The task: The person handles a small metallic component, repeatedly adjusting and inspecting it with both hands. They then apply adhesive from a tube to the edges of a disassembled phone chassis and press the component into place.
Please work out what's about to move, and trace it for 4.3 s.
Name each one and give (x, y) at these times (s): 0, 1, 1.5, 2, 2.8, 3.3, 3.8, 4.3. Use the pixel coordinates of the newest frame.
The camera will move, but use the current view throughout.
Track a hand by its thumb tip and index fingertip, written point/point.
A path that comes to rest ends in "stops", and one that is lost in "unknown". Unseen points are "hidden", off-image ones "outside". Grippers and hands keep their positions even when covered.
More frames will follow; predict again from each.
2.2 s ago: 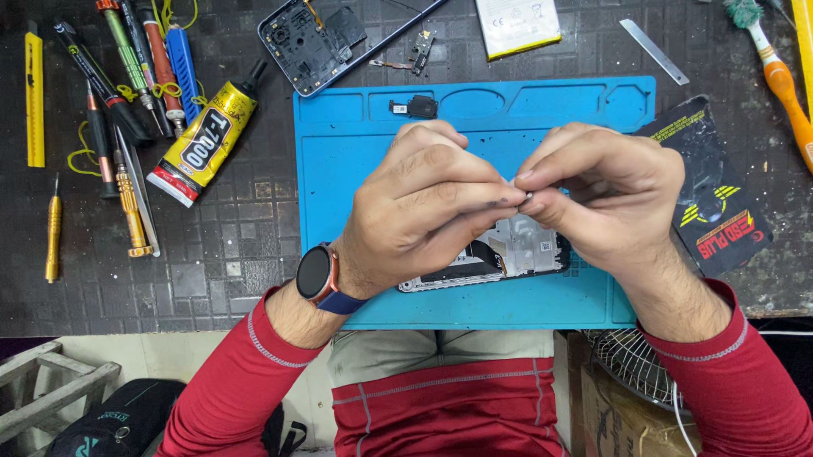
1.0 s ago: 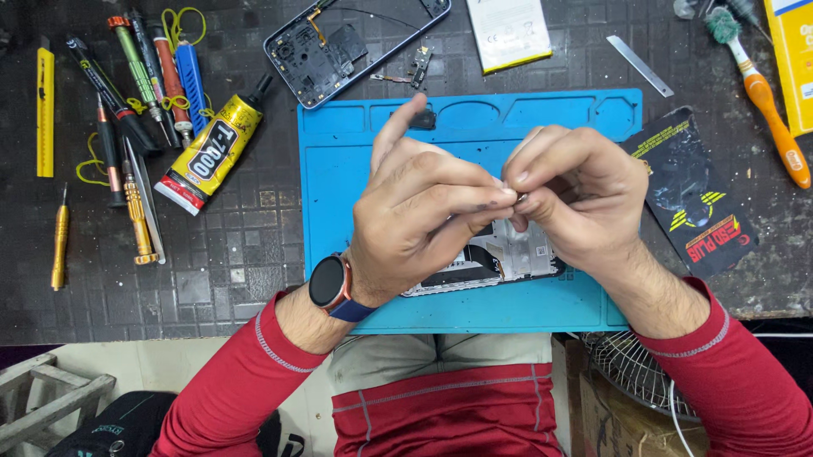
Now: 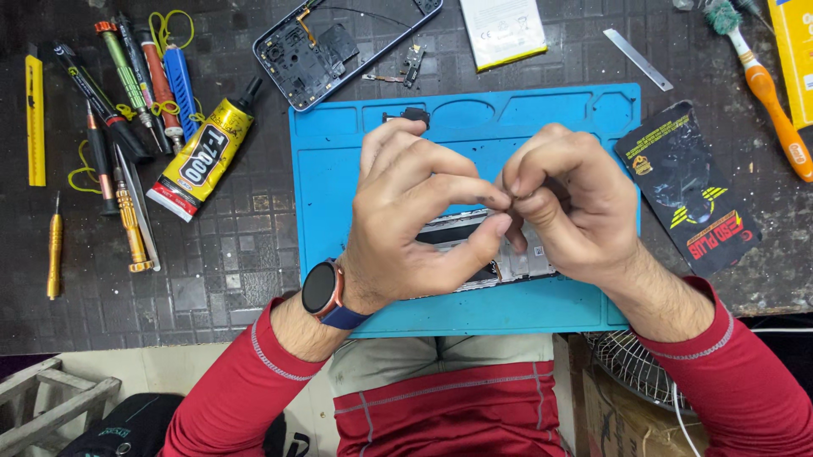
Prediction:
small metallic component: (512, 201) (507, 186) (507, 193) (502, 184) (495, 169) (496, 178) (503, 187) (505, 191)
left hand: (501, 222)/(492, 201) (491, 200)/(490, 190) (496, 203)/(493, 193) (493, 201)/(487, 199) (486, 191)/(483, 183) (492, 203)/(482, 193) (488, 199)/(488, 187) (485, 199)/(478, 195)
right hand: (520, 195)/(526, 183) (507, 183)/(525, 169) (500, 186)/(527, 182) (493, 195)/(516, 188) (499, 173)/(511, 162) (507, 177)/(509, 164) (505, 194)/(512, 175) (504, 198)/(527, 187)

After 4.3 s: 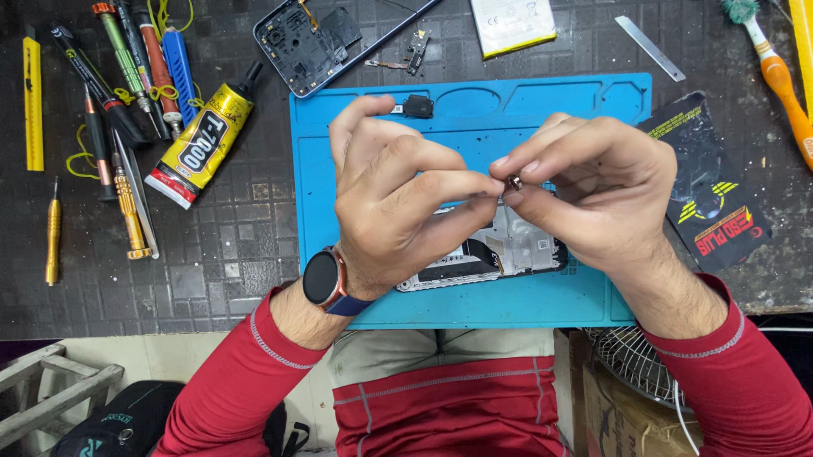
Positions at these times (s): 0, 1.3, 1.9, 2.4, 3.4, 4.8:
small metallic component: (513, 183) (512, 168) (498, 156) (502, 154) (498, 161) (502, 151)
left hand: (492, 191)/(485, 186) (494, 180)/(490, 164) (498, 173)/(496, 142) (496, 172)/(499, 135) (492, 175)/(500, 148) (492, 167)/(495, 136)
right hand: (512, 190)/(535, 179) (517, 171)/(519, 165) (514, 173)/(528, 145) (508, 158)/(523, 150) (497, 162)/(517, 163) (509, 151)/(528, 148)

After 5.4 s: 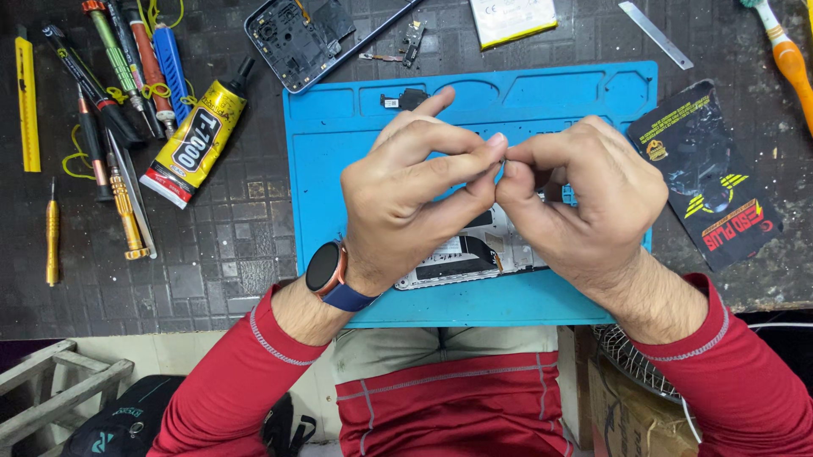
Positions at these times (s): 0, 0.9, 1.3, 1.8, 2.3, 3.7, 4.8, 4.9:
small metallic component: (503, 161) (499, 162) (501, 160) (489, 174) (493, 192) (511, 202) (513, 191) (514, 190)
left hand: (495, 173)/(504, 149) (491, 167)/(487, 151) (491, 174)/(480, 160) (485, 182)/(478, 170) (490, 197)/(477, 190) (501, 211)/(499, 197) (513, 230)/(503, 177) (511, 223)/(503, 171)
right hand: (508, 155)/(527, 159) (508, 158)/(523, 150) (516, 156)/(527, 146) (526, 154)/(532, 147) (502, 189)/(519, 170) (508, 196)/(532, 176) (514, 173)/(544, 171) (503, 182)/(538, 183)

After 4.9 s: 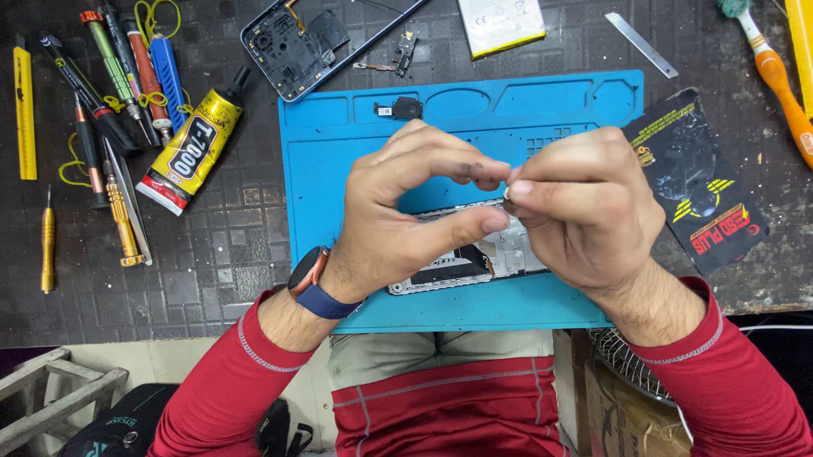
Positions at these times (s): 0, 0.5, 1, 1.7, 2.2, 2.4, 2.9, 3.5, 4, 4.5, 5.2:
small metallic component: (507, 194) (498, 199) (501, 194) (504, 188) (501, 201) (503, 202) (502, 200) (497, 180) (482, 219) (499, 267) (458, 208)
left hand: (505, 226)/(496, 175) (492, 216)/(488, 182) (488, 205)/(478, 188) (489, 199)/(501, 175) (491, 200)/(494, 183) (491, 204)/(491, 183) (492, 211)/(489, 190) (492, 187)/(491, 165) (472, 222)/(467, 212) (491, 277)/(480, 264) (457, 218)/(440, 206)
right hand: (497, 186)/(530, 187) (486, 187)/(529, 195) (482, 192)/(521, 194) (504, 180)/(526, 167) (501, 193)/(519, 179) (504, 194)/(520, 181) (504, 196)/(518, 186) (501, 180)/(515, 171) (630, 54)/(658, 27) (641, 47)/(652, 57) (609, 116)/(598, 72)

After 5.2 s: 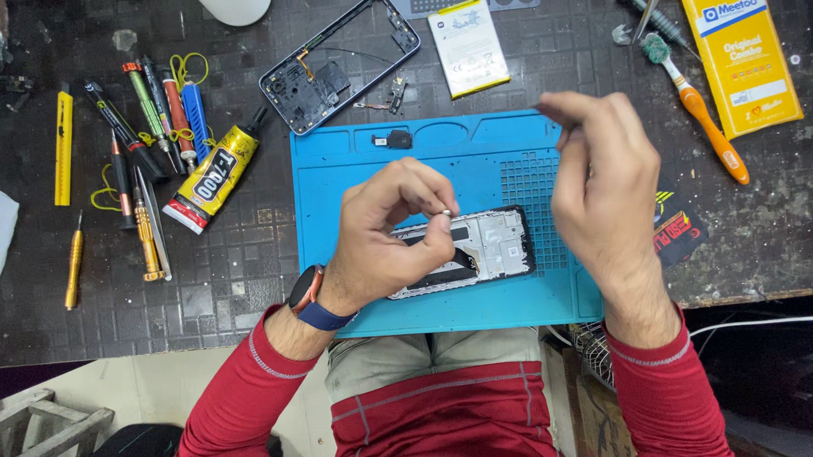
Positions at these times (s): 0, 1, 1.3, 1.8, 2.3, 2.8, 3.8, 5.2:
small metallic component: (447, 213) (454, 270) (448, 269) (442, 263) (444, 265) (445, 266) (445, 266) (450, 273)
silver cutter blade: hidden hidden (477, 287) (464, 275) stops
left hand: (446, 223)/(432, 211) (450, 277)/(448, 252) (445, 276)/(441, 250) (440, 265)/(436, 255) (443, 267)/(439, 257) (443, 266)/(444, 257) (442, 268)/(445, 257) (446, 274)/(444, 263)
right hand: (560, 138)/(548, 105) (513, 242)/(503, 231) (476, 269)/(481, 267) (461, 270)/(476, 270) stops

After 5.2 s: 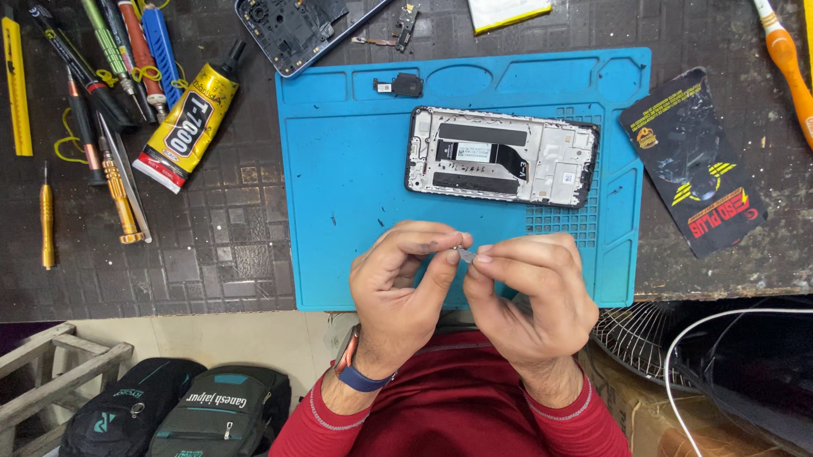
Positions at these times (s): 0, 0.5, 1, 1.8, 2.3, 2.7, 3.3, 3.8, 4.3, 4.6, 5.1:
right hand: (475, 250)/(488, 254) (468, 253)/(483, 263) (466, 258)/(484, 265) (470, 260)/(490, 270) (458, 261)/(468, 266) (461, 255)/(476, 264) (461, 253)/(480, 261) (471, 251)/(482, 261) (471, 251)/(482, 262) (484, 248)/(495, 259) (475, 249)/(488, 261)

